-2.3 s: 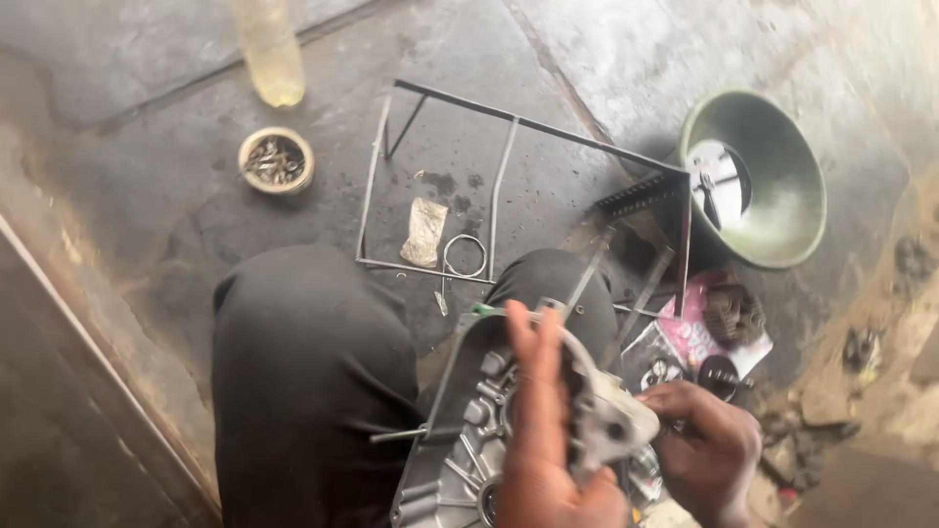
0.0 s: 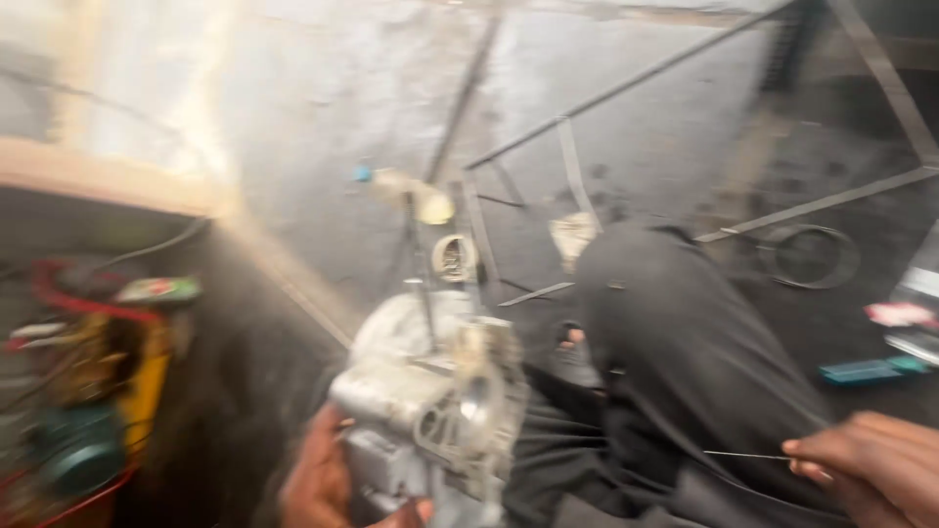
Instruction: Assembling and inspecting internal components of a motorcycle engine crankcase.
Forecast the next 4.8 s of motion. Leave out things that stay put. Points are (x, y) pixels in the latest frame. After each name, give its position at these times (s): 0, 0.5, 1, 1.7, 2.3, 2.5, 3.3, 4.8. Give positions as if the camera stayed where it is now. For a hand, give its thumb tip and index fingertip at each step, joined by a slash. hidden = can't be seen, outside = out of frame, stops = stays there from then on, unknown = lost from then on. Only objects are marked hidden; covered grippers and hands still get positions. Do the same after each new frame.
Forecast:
silver crankcase half with two long studs: hidden (432, 413) (398, 427) (423, 431) (443, 448) (442, 450) (437, 441) (419, 453)
thin flat metal scraper blade: (751, 455) (579, 464) (535, 452) (471, 434) (506, 399) (544, 377) hidden hidden
right hand: (804, 468)/(795, 449) (659, 501)/(626, 447) (587, 487)/(549, 450) (532, 452)/(477, 405) (483, 404)/(480, 386) (511, 387)/(517, 373) (545, 456)/(521, 412) (482, 450)/(454, 414)

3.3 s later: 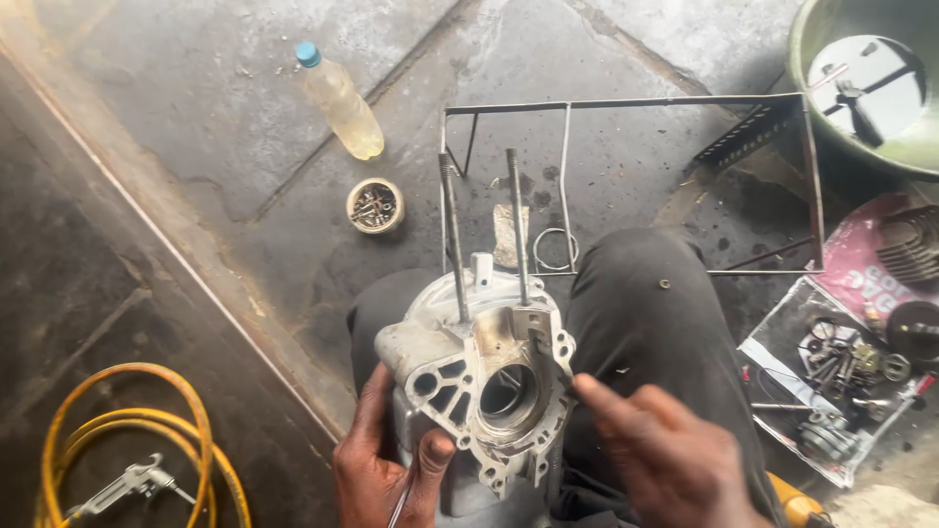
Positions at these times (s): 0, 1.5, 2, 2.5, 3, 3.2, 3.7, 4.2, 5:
silver crankcase half with two long studs: (481, 390) (448, 400) (455, 415) (458, 411) (461, 419) (463, 415) (452, 410) (447, 414) (463, 402)
left hand: (448, 430)/(396, 352) (408, 448)/(383, 402) (412, 463)/(392, 406) (416, 459)/(394, 402) (417, 461)/(388, 403) (411, 459)/(388, 408) (412, 448)/(392, 393) (409, 435)/(391, 381) (418, 435)/(396, 388)
right hand: (606, 423)/(595, 376) (554, 409)/(539, 365) (557, 418)/(543, 376) (553, 415)/(542, 374) (570, 427)/(553, 388) (554, 405)/(539, 363) (552, 398)/(536, 356) (531, 389)/(519, 345) (576, 431)/(559, 394)

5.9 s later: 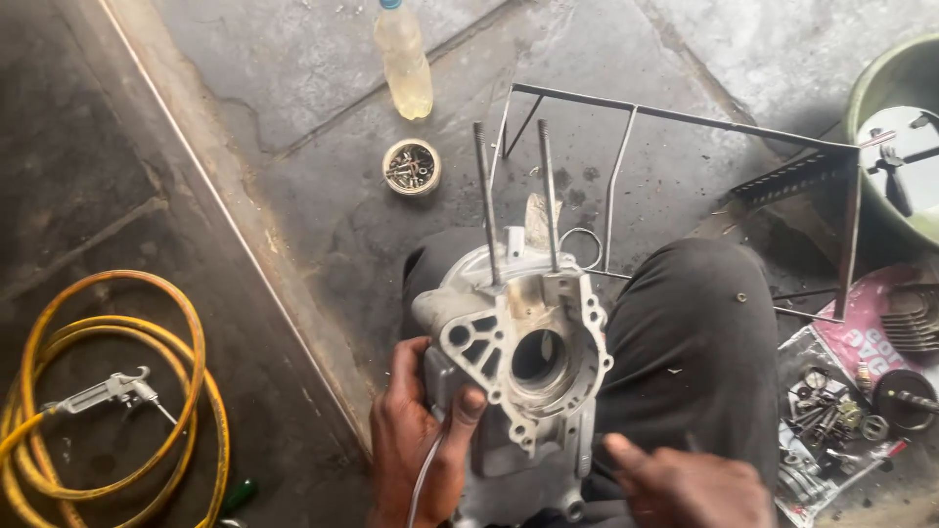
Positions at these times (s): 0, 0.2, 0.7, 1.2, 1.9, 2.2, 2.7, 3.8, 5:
silver crankcase half with two long studs: (516, 367) (526, 369) (531, 364) (528, 365) (532, 391) (538, 378) (559, 357) (552, 366) (538, 366)
thin flat metal scraper blade: hidden (595, 450) (554, 444) (551, 455) (574, 424) (579, 420) hidden (592, 416) (591, 424)
left hand: (481, 379)/(447, 349) (491, 394)/(453, 351) (502, 397)/(454, 353) (495, 399)/(454, 359) (478, 463)/(405, 365) (580, 504)/(582, 472) (591, 481)/(579, 437) (564, 487)/(552, 455) (553, 471)/(550, 452)
right hand: (629, 463)/(625, 435) (601, 461)/(602, 442) (580, 469)/(571, 438) (576, 474)/(567, 443) (581, 440)/(585, 406) (581, 433)/(586, 402) (586, 432)/(589, 392) (588, 428)/(585, 388) (595, 441)/(592, 401)

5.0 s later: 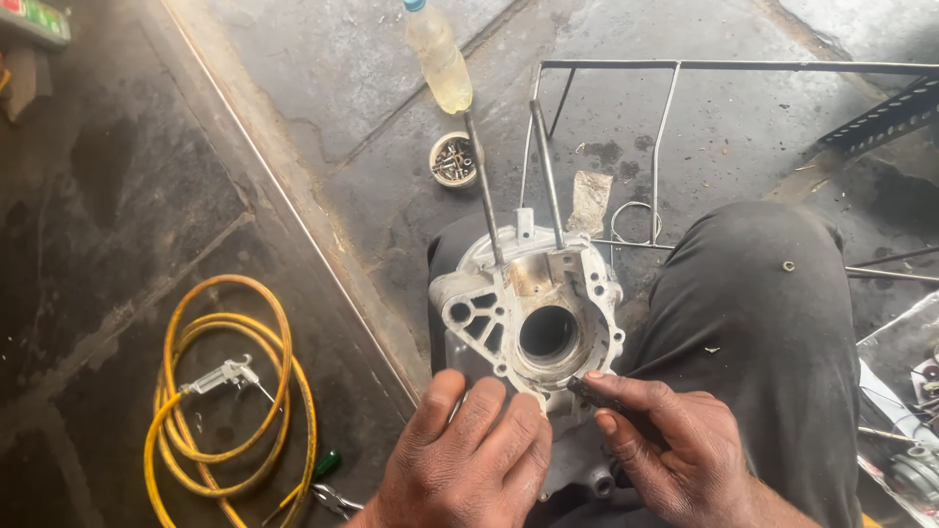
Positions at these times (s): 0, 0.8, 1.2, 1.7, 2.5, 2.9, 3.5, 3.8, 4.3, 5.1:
thin flat metal scraper blade: (596, 399) (576, 416) (563, 410) (560, 411) (556, 412) (555, 411) (565, 404) (552, 409) (537, 385) (536, 385)
left hand: (542, 441)/(539, 423) (449, 339)/(441, 295) (501, 264)/(513, 253) (502, 269)/(514, 251) (495, 275)/(510, 261) (486, 275)/(504, 261) (485, 267)/(501, 252) (482, 269)/(501, 256) (438, 285)/(490, 261) (427, 280)/(482, 261)
right hand: (601, 416)/(596, 376) (593, 431)/(584, 391) (582, 427)/(577, 392) (574, 423)/(564, 396) (572, 424)/(570, 396) (571, 422)/(572, 394) (577, 400)/(573, 376) (566, 409)/(564, 387) (548, 391)/(546, 365) (558, 395)/(546, 366)

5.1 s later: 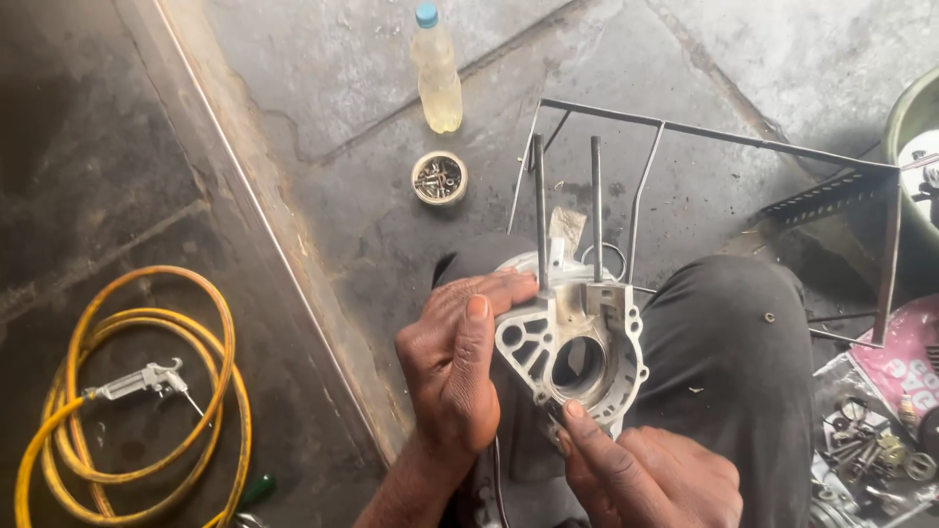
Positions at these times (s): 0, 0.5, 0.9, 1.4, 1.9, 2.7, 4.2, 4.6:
silver crankcase half with two long studs: (563, 373) (554, 382) (547, 382) (538, 388) (549, 398) (547, 397) (575, 392) (585, 397)
thin flat metal scraper blade: (558, 417) (564, 418) (568, 420) (573, 421) (648, 378) (565, 409) (694, 483) (621, 480)
left hand: (474, 300)/(523, 286) (477, 301)/(523, 289) (478, 298)/(523, 287) (488, 301)/(523, 291) (495, 314)/(533, 303) (495, 314)/(529, 302) (569, 426)/(572, 390) (561, 355)/(536, 267)
right hand: (575, 428)/(575, 398) (612, 440)/(581, 385) (642, 444)/(590, 381) (566, 426)/(580, 463) (657, 394)/(618, 405) (571, 431)/(567, 429) (676, 489)/(684, 461) (623, 474)/(605, 432)

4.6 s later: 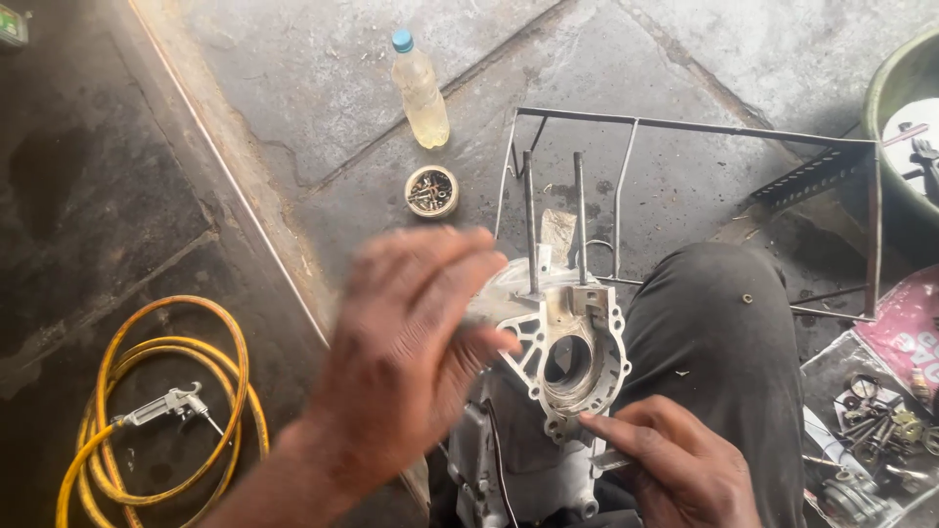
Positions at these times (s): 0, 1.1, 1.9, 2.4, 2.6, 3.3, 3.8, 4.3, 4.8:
silver crankcase half with two long studs: (543, 373) (517, 375) (515, 376) (535, 377) (538, 378) (511, 386) (503, 382) (519, 377) (519, 387)
thin flat metal scraper blade: (610, 461) (549, 390) hidden hidden hidden hidden (539, 405) (555, 443) (550, 403)
left hand: (517, 335)/(494, 259) (495, 359)/(497, 296) (488, 359)/(494, 297) (540, 388)/(521, 401) (542, 383)/(521, 392) (481, 350)/(482, 300) (475, 348)/(476, 298) (489, 349)/(486, 301) (491, 356)/(488, 304)
right hand: (613, 454)/(593, 416) (554, 389)/(599, 419) (605, 445)/(579, 410) (636, 432)/(610, 377) (621, 427)/(584, 371) (614, 437)/(575, 382) (535, 415)/(533, 437) (565, 417)/(535, 424) (578, 421)/(555, 371)

